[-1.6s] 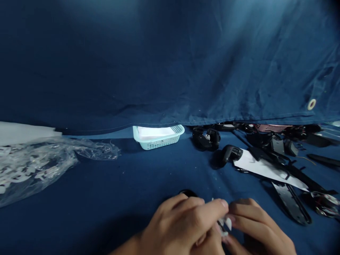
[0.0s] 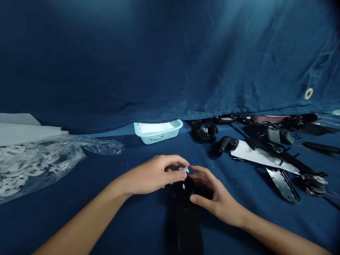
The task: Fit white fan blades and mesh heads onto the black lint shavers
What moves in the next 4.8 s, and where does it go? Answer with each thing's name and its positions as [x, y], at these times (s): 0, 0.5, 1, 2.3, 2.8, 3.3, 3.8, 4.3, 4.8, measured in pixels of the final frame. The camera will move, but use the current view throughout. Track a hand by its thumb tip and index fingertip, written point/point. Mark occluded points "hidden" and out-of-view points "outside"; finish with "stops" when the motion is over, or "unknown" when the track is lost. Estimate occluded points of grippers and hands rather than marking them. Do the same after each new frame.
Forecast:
white plastic fan blade: [184, 171] [179, 173] [181, 182] stops
black lint shaver body: [188, 215] [186, 209] [185, 207] [184, 203] stops
left hand: [190, 172]/[192, 168] [175, 180]/[193, 169] [178, 188]/[191, 177] [178, 180]/[179, 190] [173, 172]/[178, 182] [174, 173]/[182, 184] [171, 174]/[181, 184] [171, 176]/[186, 180] [170, 170]/[181, 174]

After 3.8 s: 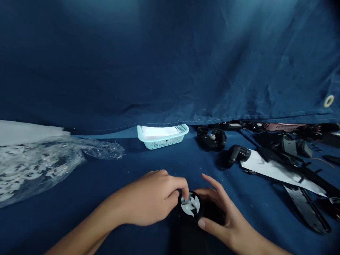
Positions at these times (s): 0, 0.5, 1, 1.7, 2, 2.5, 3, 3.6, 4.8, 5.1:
left hand: [178, 192]/[189, 204] [178, 194]/[195, 199] [177, 187]/[188, 190] [177, 186]/[189, 192] [181, 193]/[188, 212] [176, 191]/[193, 200] [176, 192]/[185, 203] [176, 186]/[185, 202] [178, 190]/[190, 201] [179, 193]/[197, 193]
right hand: [201, 220]/[202, 177] [200, 221]/[200, 180] [201, 222]/[200, 181] [200, 221]/[199, 182] [200, 221]/[199, 182] [200, 220]/[198, 184] [199, 219]/[197, 184] [200, 221]/[197, 187] [200, 219]/[202, 180] [200, 220]/[203, 180]

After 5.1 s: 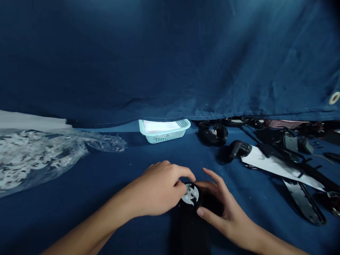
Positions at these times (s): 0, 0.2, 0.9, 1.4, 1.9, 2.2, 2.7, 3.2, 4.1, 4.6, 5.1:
black lint shaver body: [193, 222] [193, 222] [193, 223] [193, 223] [193, 223] [193, 224] [193, 224] [193, 223] [193, 224] [190, 213] [189, 200]
left hand: [181, 183]/[198, 184] [176, 179]/[185, 190] [177, 185]/[193, 193] [176, 183]/[181, 199] [178, 185]/[182, 203] [175, 180]/[182, 194] [178, 191]/[183, 210] [178, 186]/[195, 190] [180, 197]/[180, 208] [166, 126]/[163, 125] [169, 121]/[165, 117]

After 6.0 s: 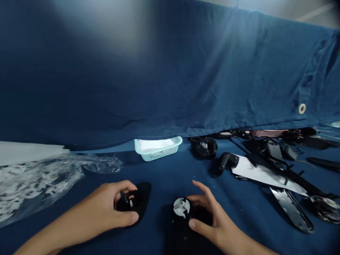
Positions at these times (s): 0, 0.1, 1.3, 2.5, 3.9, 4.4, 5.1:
white plastic fan blade: [182, 208] [181, 208] [184, 219] [186, 236] [184, 228] [186, 228] [187, 229]
black lint shaver body: [183, 230] [181, 231] [187, 240] outside outside outside outside
black lint shaver body: [142, 190] [136, 204] [128, 201] stops
right hand: [191, 220]/[194, 184] [190, 219]/[193, 183] [197, 218]/[189, 197] [199, 241]/[184, 226] [206, 254]/[191, 233] [202, 254]/[186, 221] outside/[185, 232]

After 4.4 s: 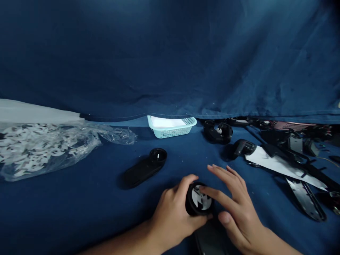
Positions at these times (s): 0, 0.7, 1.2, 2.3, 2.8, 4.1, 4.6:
white plastic fan blade: [201, 198] [206, 198] [199, 189] [194, 183] stops
black lint shaver body: [205, 224] [205, 223] [201, 213] [195, 207] [194, 205] [196, 209] [198, 211]
left hand: [209, 218]/[200, 179] [203, 207]/[206, 180] [198, 203]/[201, 176] [201, 203]/[195, 174] [205, 203]/[197, 174] stops
right hand: [221, 220]/[202, 192] [220, 240]/[204, 201] [221, 206]/[206, 185] [204, 181]/[193, 179] [196, 199]/[187, 183] [195, 194]/[188, 181] [205, 199]/[194, 186]

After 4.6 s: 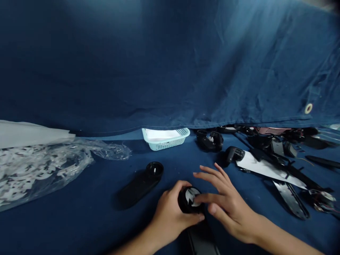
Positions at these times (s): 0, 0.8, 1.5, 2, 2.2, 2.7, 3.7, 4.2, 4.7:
white plastic fan blade: [192, 198] [191, 197] [185, 195] [188, 193] [187, 190] [172, 175] [155, 181] [157, 187] [156, 186]
black lint shaver body: [198, 226] [195, 223] [189, 214] [190, 215] [186, 213] [158, 189] [136, 198] [133, 228] [133, 232]
left hand: [205, 218]/[194, 190] [202, 216]/[193, 190] [202, 212]/[191, 187] [199, 211]/[191, 184] [195, 206]/[188, 176] [159, 180]/[176, 150] [150, 185]/[162, 149] [161, 210]/[166, 150] [163, 206]/[168, 145]
right hand: [204, 212]/[192, 200] [194, 239]/[188, 203] [186, 236]/[182, 199] [186, 214]/[191, 200] [188, 217]/[187, 189] [179, 240]/[160, 191] [165, 218]/[149, 187] [167, 211]/[169, 164] [158, 223]/[162, 142]

